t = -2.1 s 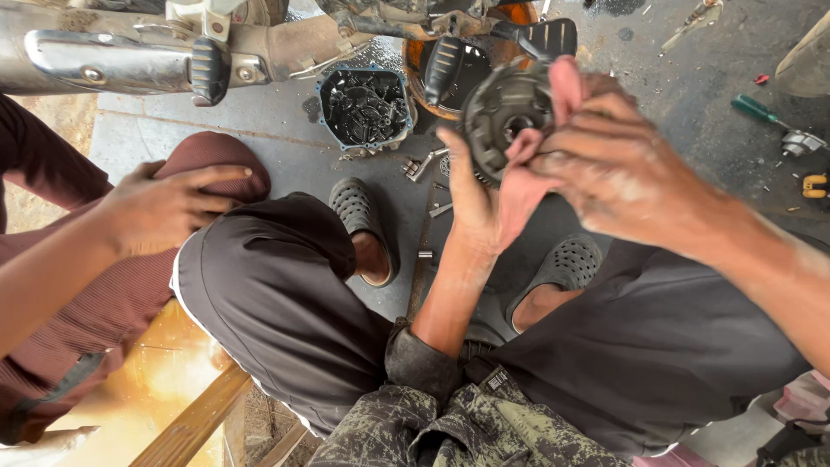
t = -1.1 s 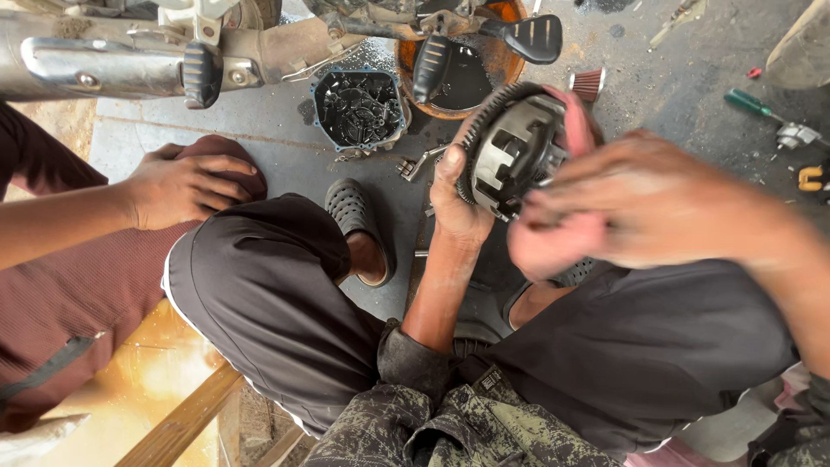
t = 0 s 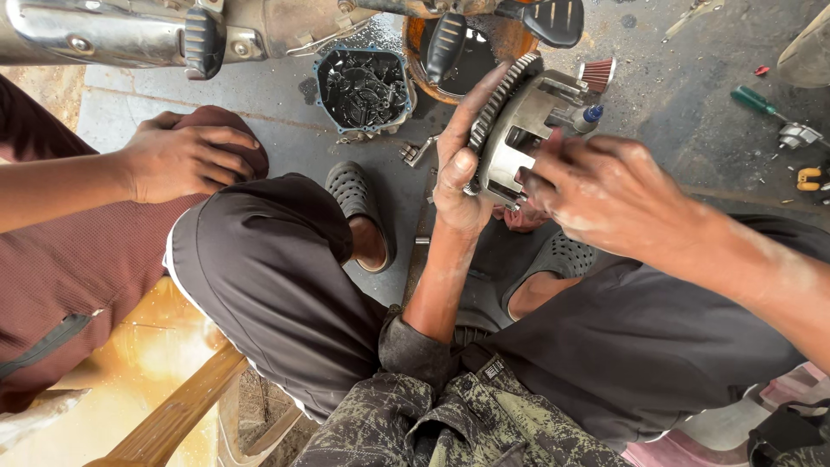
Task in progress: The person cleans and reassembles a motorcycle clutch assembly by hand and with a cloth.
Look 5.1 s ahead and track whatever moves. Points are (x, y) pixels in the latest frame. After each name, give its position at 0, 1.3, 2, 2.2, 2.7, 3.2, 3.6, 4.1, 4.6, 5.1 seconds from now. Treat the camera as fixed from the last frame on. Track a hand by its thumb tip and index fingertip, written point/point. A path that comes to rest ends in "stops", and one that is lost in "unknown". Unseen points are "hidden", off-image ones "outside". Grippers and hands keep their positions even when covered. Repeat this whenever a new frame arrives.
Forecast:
metal clutch basket with gear: (521, 130) (528, 127) (512, 126) (510, 132) (524, 141) (512, 124) (507, 120) (490, 120) (474, 112) (485, 113)
pink cloth: (529, 208) (613, 137) (558, 99) (564, 104) (540, 211) (591, 166) (521, 214) (521, 214) (511, 213) (550, 199)
left hand: (465, 158)/(501, 80) (478, 153)/(507, 78) (461, 142)/(486, 73) (466, 154)/(485, 81) (480, 164)/(501, 88) (461, 143)/(486, 74) (454, 139)/(482, 75) (434, 125)/(459, 84) (417, 122)/(448, 86) (423, 122)/(460, 102)
right hand: (556, 190)/(550, 172) (627, 109)/(647, 94) (568, 149)/(543, 120) (563, 173)/(545, 141) (562, 188)/(542, 167) (657, 64)/(661, 71) (599, 82)/(602, 76) (543, 167)/(557, 157) (516, 176)/(525, 163) (538, 165)/(543, 160)

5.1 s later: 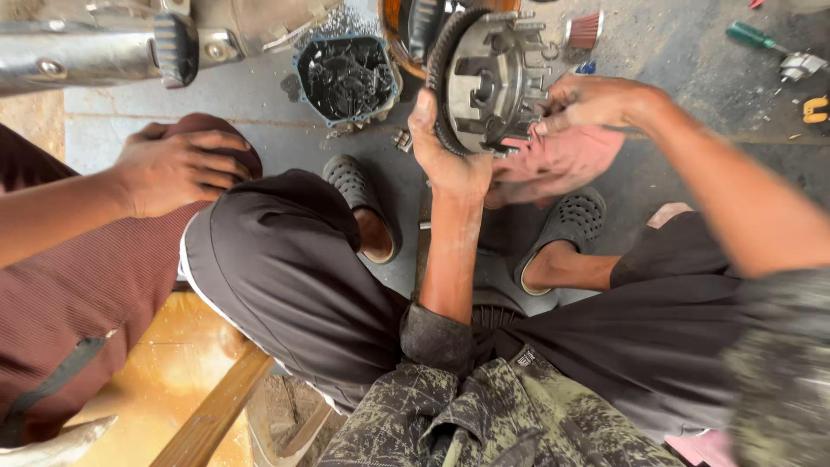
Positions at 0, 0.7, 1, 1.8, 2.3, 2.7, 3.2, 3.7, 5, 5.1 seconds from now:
metal clutch basket with gear: (480, 82) (517, 87) (510, 86) (525, 92) (506, 97) (505, 100) (502, 94) (523, 96) (504, 103) (497, 99)
pink cloth: (555, 162) outside outside (607, 106) (571, 168) hidden (548, 147) (598, 102) (575, 36) (549, 27)
left hand: (416, 98)/(452, 74) (459, 109)/(485, 39) (452, 108)/(473, 36) (471, 122)/(491, 39) (458, 128)/(483, 45) (441, 124)/(480, 82) (446, 120)/(476, 42) (465, 121)/(508, 40) (438, 125)/(477, 74) (433, 120)/(479, 77)
right hand: (538, 134)/(543, 128) (549, 60)/(575, 50) (554, 104)/(535, 51) (593, 103)/(565, 80) (562, 166)/(542, 147) (576, 95)/(575, 34) (571, 137)/(536, 109) (591, 115)/(583, 98) (550, 107)/(535, 79) (534, 114)/(525, 84)

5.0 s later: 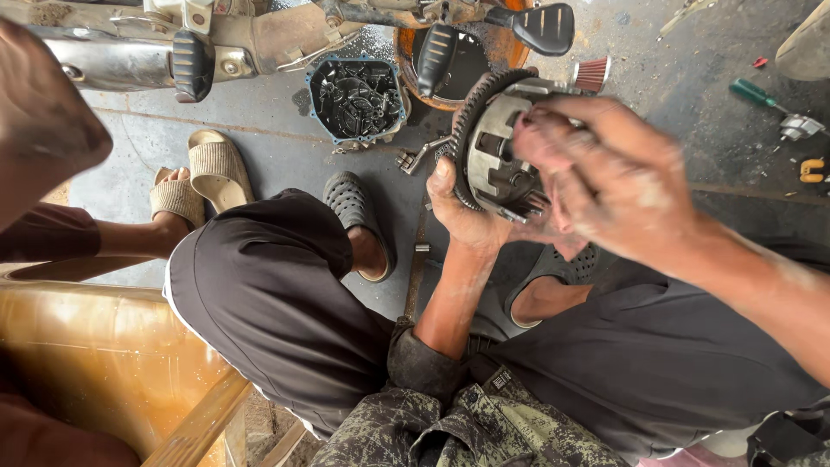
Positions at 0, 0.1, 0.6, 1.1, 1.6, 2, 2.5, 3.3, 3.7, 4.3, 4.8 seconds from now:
metal clutch basket with gear: (503, 145) (497, 141) (497, 134) (496, 135) (485, 135) (491, 140) (506, 138) (472, 124) (478, 128) (459, 124) (477, 125)
pink cloth: (547, 175) (526, 157) (526, 161) (515, 140) (548, 190) (540, 181) (511, 228) (524, 160) (565, 169) (520, 155) (546, 157)
left hand: (439, 162)/(479, 116) (435, 158)/(481, 119) (437, 151)/(481, 104) (438, 150)/(476, 103) (411, 141)/(461, 100) (420, 144)/(479, 104) (436, 156)/(488, 128) (406, 133)/(453, 101) (428, 129)/(462, 99) (413, 133)/(435, 106) (429, 131)/(468, 106)
right hand: (545, 158)/(532, 132) (530, 164)/(522, 137) (528, 128)/(524, 125) (518, 192)/(507, 184) (544, 133)/(553, 127) (522, 110)/(537, 120) (490, 173)/(493, 167) (548, 197)/(495, 170) (581, 141)/(560, 110) (532, 196)/(498, 182) (563, 170)/(559, 121)

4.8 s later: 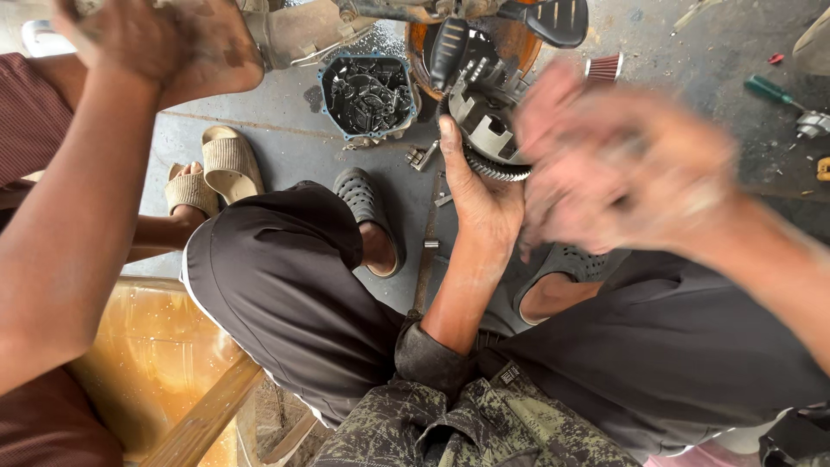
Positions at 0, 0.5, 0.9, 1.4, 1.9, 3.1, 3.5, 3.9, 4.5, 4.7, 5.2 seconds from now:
metal clutch basket with gear: (490, 123) (483, 122) (483, 123) (484, 123) (543, 144) (552, 148) (537, 143) (534, 139) (508, 135) (506, 133) (513, 135)
pink cloth: (560, 156) (602, 117) (567, 139) (581, 223) (619, 99) (619, 61) (632, 117) (619, 110) (539, 140) (536, 135) (544, 156)
left hand: (443, 128)/(482, 104) (408, 134)/(466, 84) (417, 140)/(465, 94) (409, 138)/(467, 80) (494, 170)/(528, 92) (469, 130)/(528, 105) (442, 128)/(519, 95) (445, 130)/(517, 95) (434, 134)/(504, 98) (432, 135)/(495, 97) (434, 133)/(495, 99)
right hand: (577, 169)/(574, 119) (619, 115)/(613, 70) (562, 127)/(571, 115) (592, 156)/(584, 123) (611, 63)/(598, 67) (597, 179)/(586, 163) (616, 74)/(607, 44) (629, 106)/(611, 83) (553, 191)/(534, 120) (554, 164)/(542, 117) (562, 176)/(542, 158)

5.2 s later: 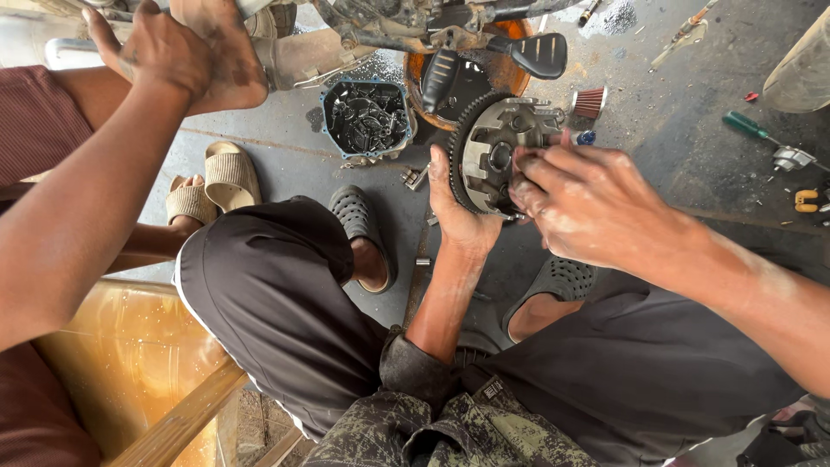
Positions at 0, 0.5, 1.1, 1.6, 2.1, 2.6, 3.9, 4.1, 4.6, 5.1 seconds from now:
metal clutch basket with gear: (501, 154) (494, 158) (490, 156) (493, 148) (520, 157) (508, 161) (625, 58) (621, 61) (614, 59) (548, 114)
pink cloth: (529, 175) (533, 210) (535, 180) (526, 219) (627, 143) (545, 144) (601, 171) (602, 178) (605, 173) (631, 106)
left hand: (427, 150)/(485, 121) (427, 160)/(485, 130) (424, 152)/(478, 120) (429, 144)/(484, 126) (481, 173)/(468, 89) (542, 203)/(471, 101) (524, 150)/(507, 183) (533, 153)/(510, 187) (549, 154)/(533, 165) (455, 147)/(492, 116)
right hand: (546, 194)/(527, 177) (536, 171)/(521, 149) (523, 148)/(517, 128) (522, 171)/(491, 153) (667, 111)/(682, 73) (531, 244)/(526, 95) (665, 105)/(701, 8) (665, 106)/outside (662, 114)/(684, 18) (581, 177)/(601, 63)

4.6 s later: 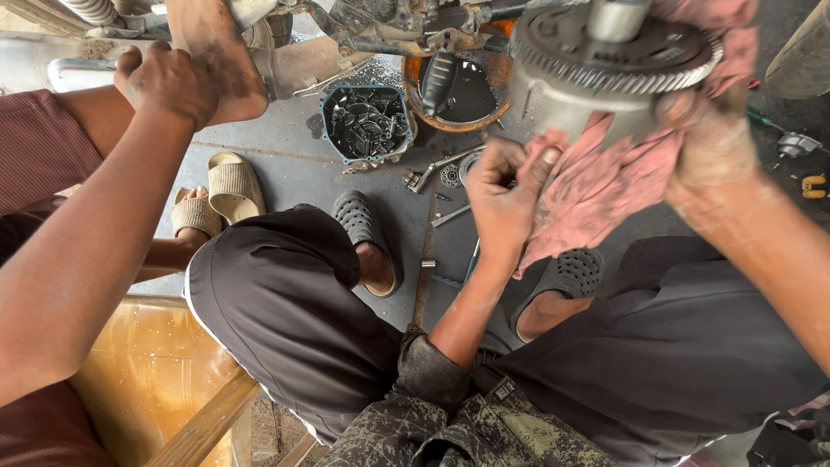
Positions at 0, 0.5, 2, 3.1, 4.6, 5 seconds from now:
metal clutch basket with gear: (612, 62) (548, 118) (472, 148) (446, 156) (497, 163) (495, 160)
pink cloth: (607, 175) (631, 109) (571, 172) (527, 214) (552, 199) (553, 180)
left hand: (550, 157)/(534, 169) (455, 153)/(492, 121) (413, 151)/(470, 103) (409, 199)/(391, 147) (524, 188)/(493, 126) (523, 189)/(495, 127)
right hand: (664, 116)/(682, 19) (583, 182)/(600, 67) (554, 169)/(546, 121) (501, 210)/(518, 182) (514, 136)/(536, 126) (518, 88)/(532, 80)

